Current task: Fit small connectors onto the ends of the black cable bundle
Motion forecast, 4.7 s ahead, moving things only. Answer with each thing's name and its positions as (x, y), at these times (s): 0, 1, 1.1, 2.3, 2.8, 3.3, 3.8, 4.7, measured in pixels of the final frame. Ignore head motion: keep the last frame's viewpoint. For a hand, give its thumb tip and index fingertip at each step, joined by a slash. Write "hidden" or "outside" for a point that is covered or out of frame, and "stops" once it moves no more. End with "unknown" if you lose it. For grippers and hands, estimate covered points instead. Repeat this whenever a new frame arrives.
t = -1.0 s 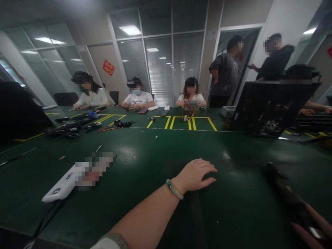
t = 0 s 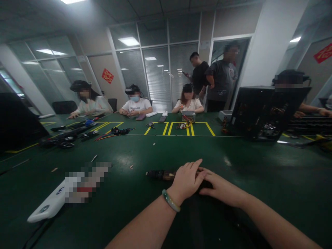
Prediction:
left hand: (205, 173)/(203, 161) (202, 181)/(201, 175) (201, 179)/(200, 174) (202, 186)/(203, 181) (202, 183)/(202, 180) (203, 185)/(203, 182) (204, 184)/(205, 183) (204, 183)/(205, 179)
right hand: (202, 191)/(195, 178) (208, 192)/(208, 192) (207, 184)/(208, 185) (210, 190)/(210, 191) (209, 187)/(210, 189) (210, 183)/(210, 185) stops

